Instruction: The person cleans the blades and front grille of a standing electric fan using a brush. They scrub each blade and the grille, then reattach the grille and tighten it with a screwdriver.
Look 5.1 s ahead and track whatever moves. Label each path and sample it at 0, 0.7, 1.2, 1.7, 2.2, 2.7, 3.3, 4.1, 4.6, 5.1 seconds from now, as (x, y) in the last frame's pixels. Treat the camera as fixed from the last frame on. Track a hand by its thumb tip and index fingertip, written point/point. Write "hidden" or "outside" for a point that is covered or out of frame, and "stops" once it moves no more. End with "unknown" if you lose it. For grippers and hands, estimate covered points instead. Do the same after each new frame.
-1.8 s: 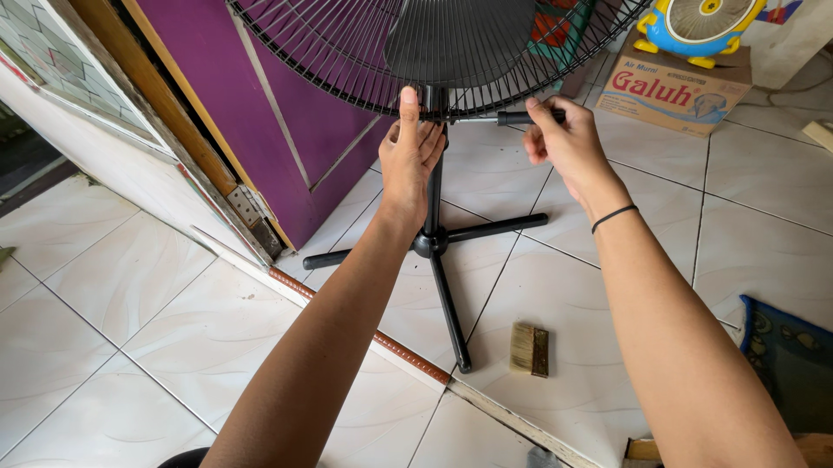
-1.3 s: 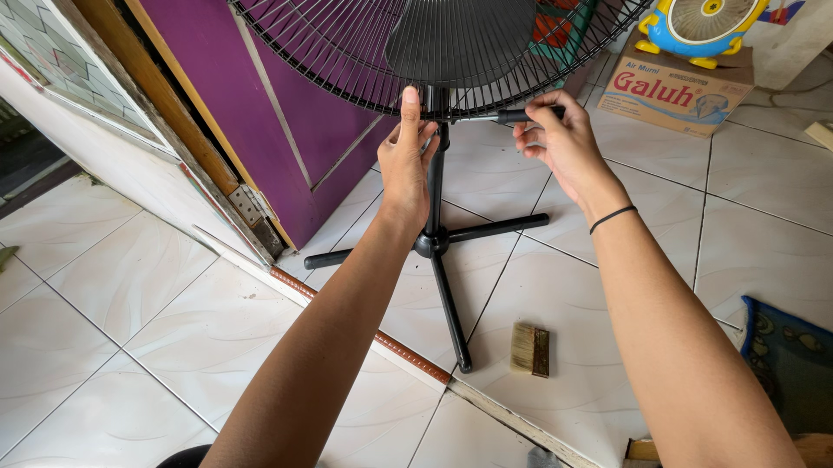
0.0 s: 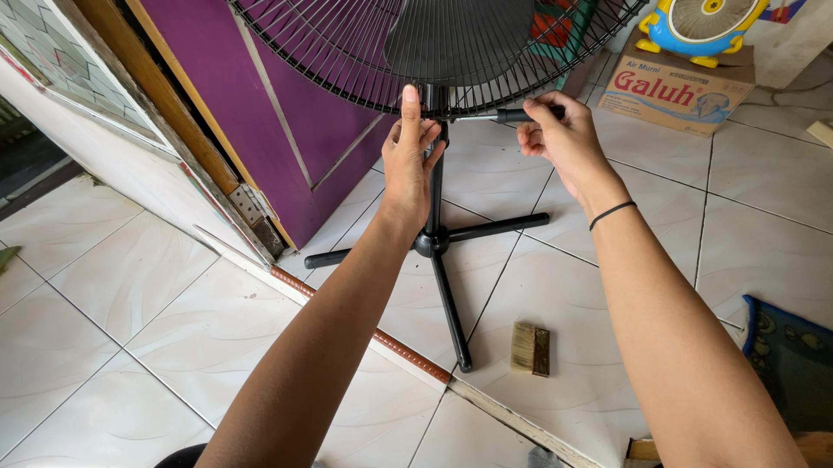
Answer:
left hand: (410, 102)/(425, 120) (415, 100)/(425, 118) (430, 103)/(426, 126) (426, 103)/(434, 125) (427, 101)/(431, 122) (423, 101)/(428, 121) (444, 123)/(433, 121) (414, 107)/(438, 118) stops
right hand: (526, 103)/(528, 111) (530, 103)/(533, 110) (537, 96)/(542, 99) (535, 98)/(539, 105) (542, 92)/(541, 99) (537, 89)/(536, 101) (531, 98)/(539, 94) (532, 95)/(534, 101) stops

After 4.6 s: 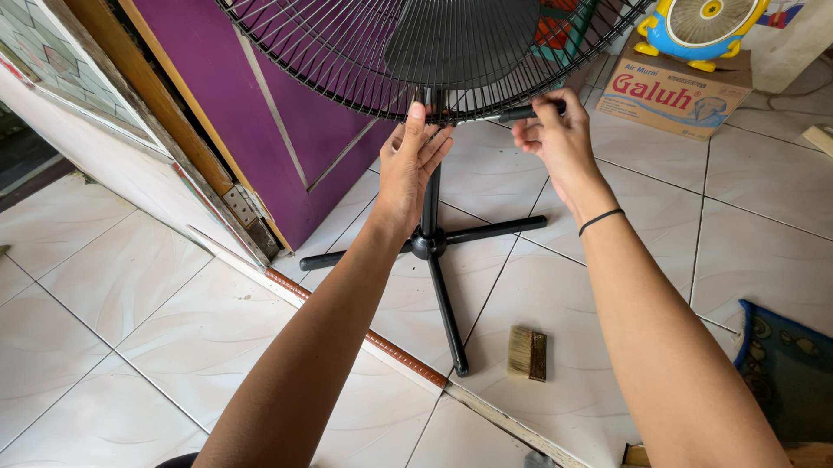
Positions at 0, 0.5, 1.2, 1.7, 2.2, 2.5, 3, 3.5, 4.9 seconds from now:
left hand: (414, 109)/(435, 122) (418, 111)/(433, 122) (419, 109)/(405, 113) (456, 151)/(412, 83) (468, 169)/(474, 110) (474, 173)/(483, 112) (481, 176)/(493, 113) stops

